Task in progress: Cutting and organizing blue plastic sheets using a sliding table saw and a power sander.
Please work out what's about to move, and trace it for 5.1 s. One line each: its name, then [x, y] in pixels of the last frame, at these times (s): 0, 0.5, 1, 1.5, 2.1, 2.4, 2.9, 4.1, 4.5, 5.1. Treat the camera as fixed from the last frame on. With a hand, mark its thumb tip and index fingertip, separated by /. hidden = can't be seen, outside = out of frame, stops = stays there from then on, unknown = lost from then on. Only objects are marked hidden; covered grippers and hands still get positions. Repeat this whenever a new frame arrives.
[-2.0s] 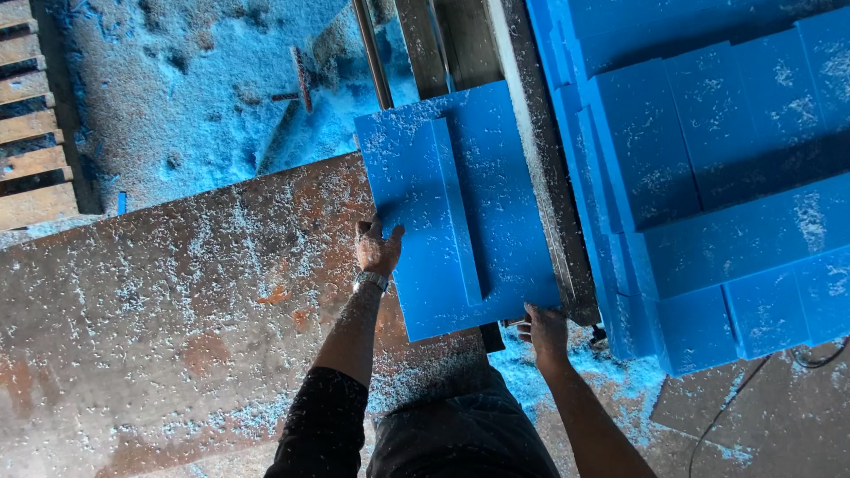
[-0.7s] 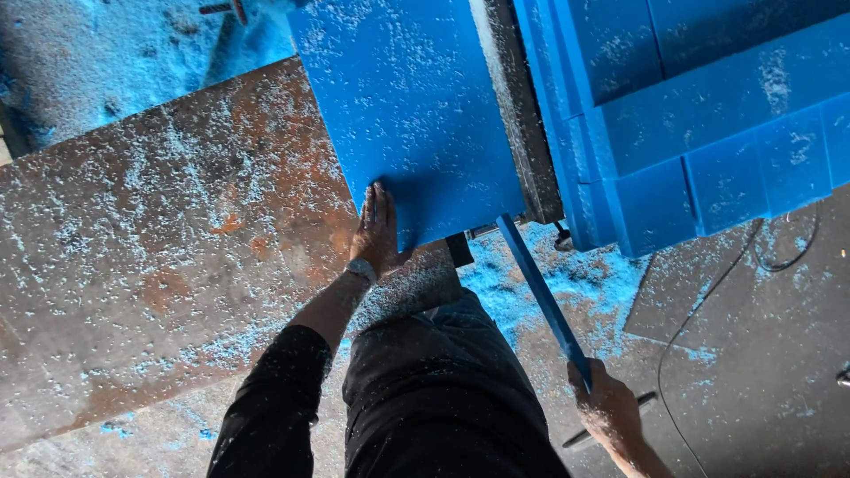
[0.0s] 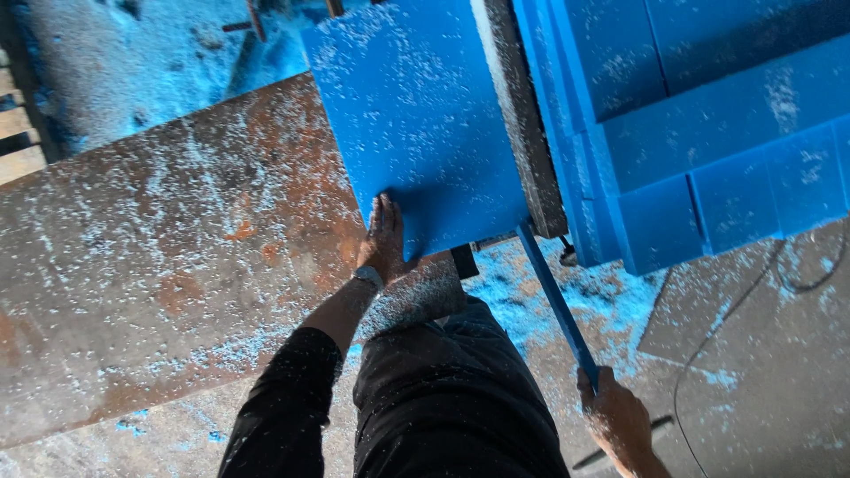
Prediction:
large blue plastic sheet: [414, 126] [416, 121] [418, 123] [416, 118] [409, 111] [405, 108] [395, 99] [387, 30] [390, 12] outside
thin blue push stick: [559, 308] [559, 307] [559, 306] [556, 301] [553, 290] [550, 284] [537, 283] [538, 219] [532, 200] [531, 157]
rusty metal sliding saw table: [199, 259] [182, 260] [182, 265] [179, 259] [177, 263] [181, 267] [174, 251] [161, 185] [159, 153] [151, 110]
left hand: [419, 256]/[391, 203] [418, 255]/[391, 201] [418, 254]/[391, 201] [416, 251]/[389, 197] [413, 245]/[385, 191] [411, 245]/[382, 189] [400, 238]/[373, 180] [396, 186]/[364, 120] [393, 166]/[363, 100] [394, 140]/[360, 73]

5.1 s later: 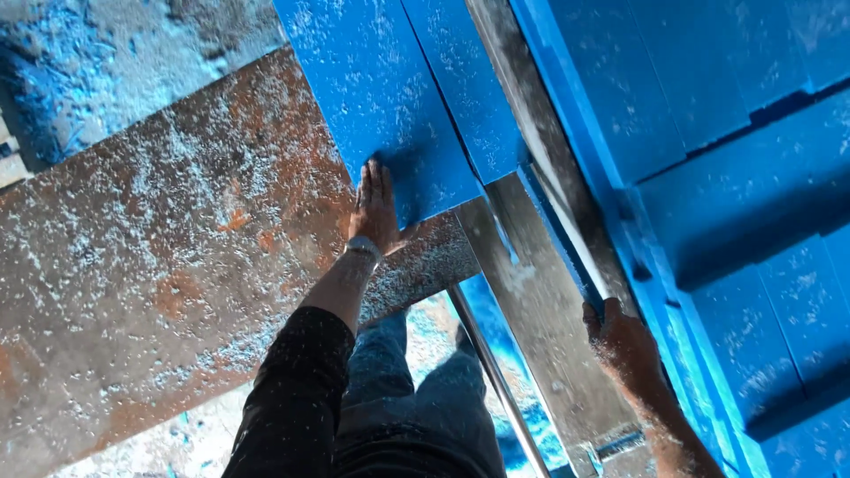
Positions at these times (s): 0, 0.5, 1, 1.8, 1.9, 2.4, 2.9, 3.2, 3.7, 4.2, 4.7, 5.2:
large blue plastic sheet: [372, 82] [377, 70] [385, 51] [374, 83] [360, 91] [339, 84] [345, 80] [347, 97] [358, 92] [372, 106] [383, 129] [384, 163]
thin blue push stick: [563, 242] [538, 160] [384, 120] [363, 169] [351, 173] [350, 190] stops
cut blue plastic strip: [462, 66] outside outside outside outside outside outside [358, 21] [521, 109] [742, 188] [804, 179] [796, 158]
cut blue plastic strip: [812, 370] [812, 370] [812, 370] [812, 370] [812, 370] [812, 370] [812, 370] [812, 370] [812, 370] [812, 370] [812, 370] outside
rusty metal sliding saw table: [194, 266] [179, 205] [178, 162] [188, 140] [188, 140] [188, 140] [188, 140] [188, 140] [188, 140] [270, 142] [295, 191] [307, 239]
left hand: [418, 225]/[380, 167] [403, 201]/[370, 143] [351, 123]/[346, 100] outside [315, 3]/outside [381, 120]/[356, 78] [410, 156]/[372, 94] [414, 166]/[389, 110] [411, 178]/[390, 110] [422, 184]/[393, 125] [422, 214]/[394, 158] [427, 240]/[398, 188]
right hand: [587, 308]/[606, 314] [562, 229]/[578, 235] [403, 200]/[418, 187] [403, 214]/[401, 230] [392, 218]/[390, 237] outside outside [334, 25]/outside [494, 114]/[559, 56] [730, 162]/[805, 161] [801, 161]/outside [832, 200]/outside

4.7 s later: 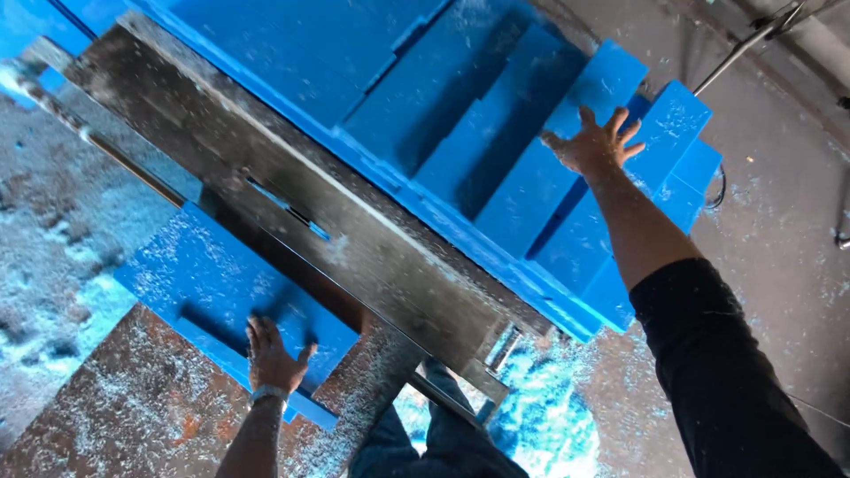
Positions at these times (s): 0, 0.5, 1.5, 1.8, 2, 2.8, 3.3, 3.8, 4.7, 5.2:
large blue plastic sheet: [239, 305] [252, 333] [277, 327] [301, 326] [293, 323] [317, 334] [334, 357] [328, 329] [374, 264] [376, 241]
thin blue push stick: [252, 372] [252, 372] [252, 372] [252, 372] [252, 372] [345, 406] [362, 438] [315, 435] [298, 443] [298, 443]
cut blue plastic strip: [563, 149] [546, 138] [528, 145] [430, 88] stops
cut blue plastic strip: [631, 179] [614, 176] [555, 143] stops
rusty metal sliding saw table: [159, 425] [181, 465] outside outside outside outside outside stops
left hand: [317, 349]/[263, 321] [332, 370]/[278, 345] [358, 371]/[306, 348] [380, 367]/[327, 344] [372, 366]/[324, 347] [343, 396]/[312, 404] [361, 425]/[329, 431] [307, 414]/[288, 417] [354, 301]/[329, 300] [364, 274]/[336, 278]
right hand: [546, 142]/[588, 107] [589, 152]/[643, 134] [480, 147]/[491, 119] [459, 190]/[467, 179] [418, 321]/[428, 324] [426, 387]/[425, 345] [332, 272]/[342, 230] [508, 343]/[510, 335] [479, 298]/[489, 305] [490, 274]/[490, 276]

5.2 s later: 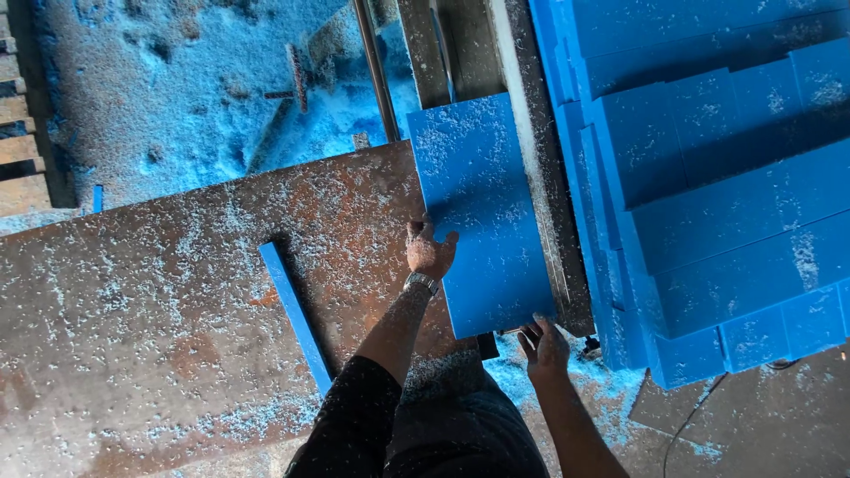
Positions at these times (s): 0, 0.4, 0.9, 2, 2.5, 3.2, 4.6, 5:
large blue plastic sheet: [482, 215] [486, 213] [476, 207] [475, 183] [483, 178] [491, 178] [485, 173] [484, 168]
thin blue push stick: [296, 320] [300, 316] [361, 287] [582, 373] [587, 366] [585, 360] [583, 352] [585, 349]
rusty metal sliding saw table: [212, 329] [212, 329] [212, 329] [212, 329] [212, 329] [201, 305] stops
left hand: [456, 235]/[426, 217] [350, 277]/[318, 262] [373, 299]/[366, 291] [454, 260]/[429, 209] [467, 305]/[445, 229] [468, 306]/[449, 228] [467, 302]/[446, 224] [467, 299]/[445, 220]
right hand: [543, 320]/[537, 319] [497, 337]/[496, 356] [407, 355]/[413, 339] [612, 444]/[619, 435] [620, 438]/[625, 428] [618, 434]/[623, 423] [617, 425]/[620, 418] [622, 423]/[625, 417]

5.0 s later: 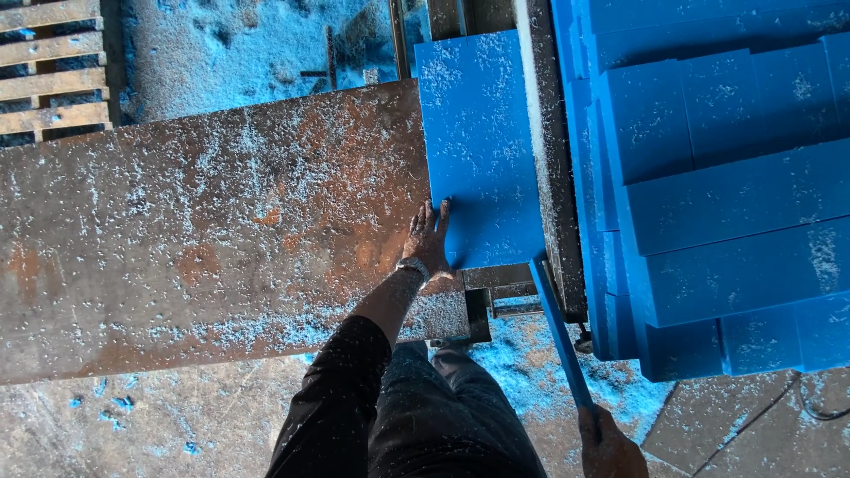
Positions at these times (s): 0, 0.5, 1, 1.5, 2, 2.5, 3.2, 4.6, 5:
large blue plastic sheet: [481, 151] [480, 143] [476, 139] [482, 129] [481, 128] [472, 108] [447, 86] [391, 10] outside
thin blue push stick: [563, 343] [565, 333] [568, 325] [569, 320] [558, 315] [557, 293] [559, 268] [387, 85] [383, 42]
cut blue plastic strip: hidden hidden hidden hidden hidden hidden [507, 84] outside outside
rusty metal sliding saw table: [216, 240] [217, 237] [219, 235] [225, 221] [229, 219] [224, 212] [227, 192] [212, 120] [231, 118]
left hand: [457, 279]/[444, 201] [458, 272]/[444, 194] [458, 266]/[443, 188] [460, 259]/[446, 180] [457, 256]/[447, 191] [454, 239]/[443, 174] [454, 217]/[444, 151] [375, 96]/[350, 40] [382, 93]/[346, 40]
right hand: [587, 414]/[594, 412] [594, 405]/[600, 406] [594, 394]/[600, 397] [587, 393]/[594, 390] [576, 391]/[583, 389] [576, 362]/[580, 364] [578, 334]/[582, 340] [379, 148]/[393, 140] [378, 87]/[389, 70]

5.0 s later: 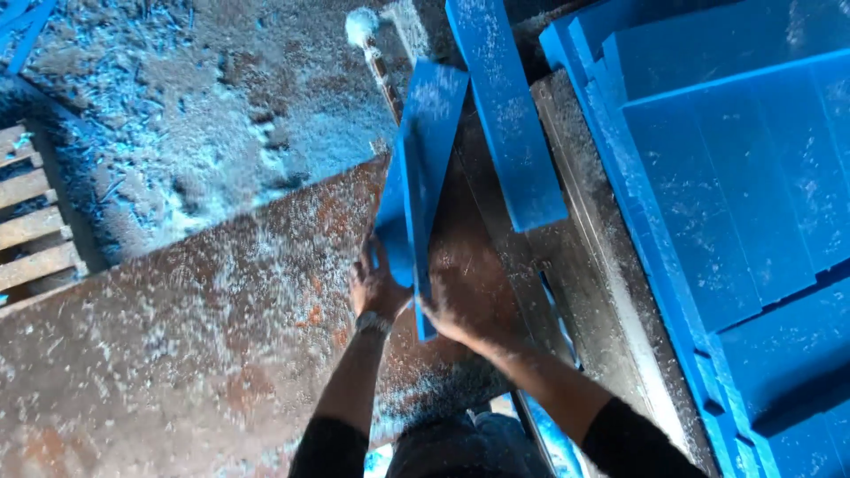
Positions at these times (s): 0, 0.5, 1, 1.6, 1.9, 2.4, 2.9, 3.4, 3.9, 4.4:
large blue plastic sheet: [422, 166] [388, 213] [377, 216] [381, 215] [382, 213] [376, 225] [361, 242] [366, 260] [392, 267] [413, 304]
thin blue push stick: [414, 236] [441, 248] [441, 248] [441, 248] [441, 248] [441, 248] [441, 248] [416, 244] [457, 271] [459, 298]
cut blue plastic strip: [506, 109] [515, 100] [503, 101] outside outside outside outside outside hidden hidden
rusty metal sliding saw table: [266, 356] [266, 356] [266, 356] [266, 356] [266, 356] [257, 308] [236, 323] [246, 347] [273, 347] [288, 377]
left hand: [423, 280]/[368, 234] [411, 316]/[351, 285] [409, 279]/[345, 256] [407, 287]/[349, 256] [409, 283]/[348, 253] [407, 294]/[344, 265] [399, 306]/[335, 283] [407, 325]/[343, 304] [435, 334]/[372, 313] [451, 357]/[400, 337]
right hand: [425, 291]/[432, 270] [500, 169]/[561, 140] [487, 153]/[535, 112] [760, 255]/[817, 260] [780, 296]/[845, 317] [688, 343]/[720, 343] [479, 375]/[480, 369] [418, 320]/[439, 298] [470, 349]/[485, 332] [495, 329]/[508, 316]

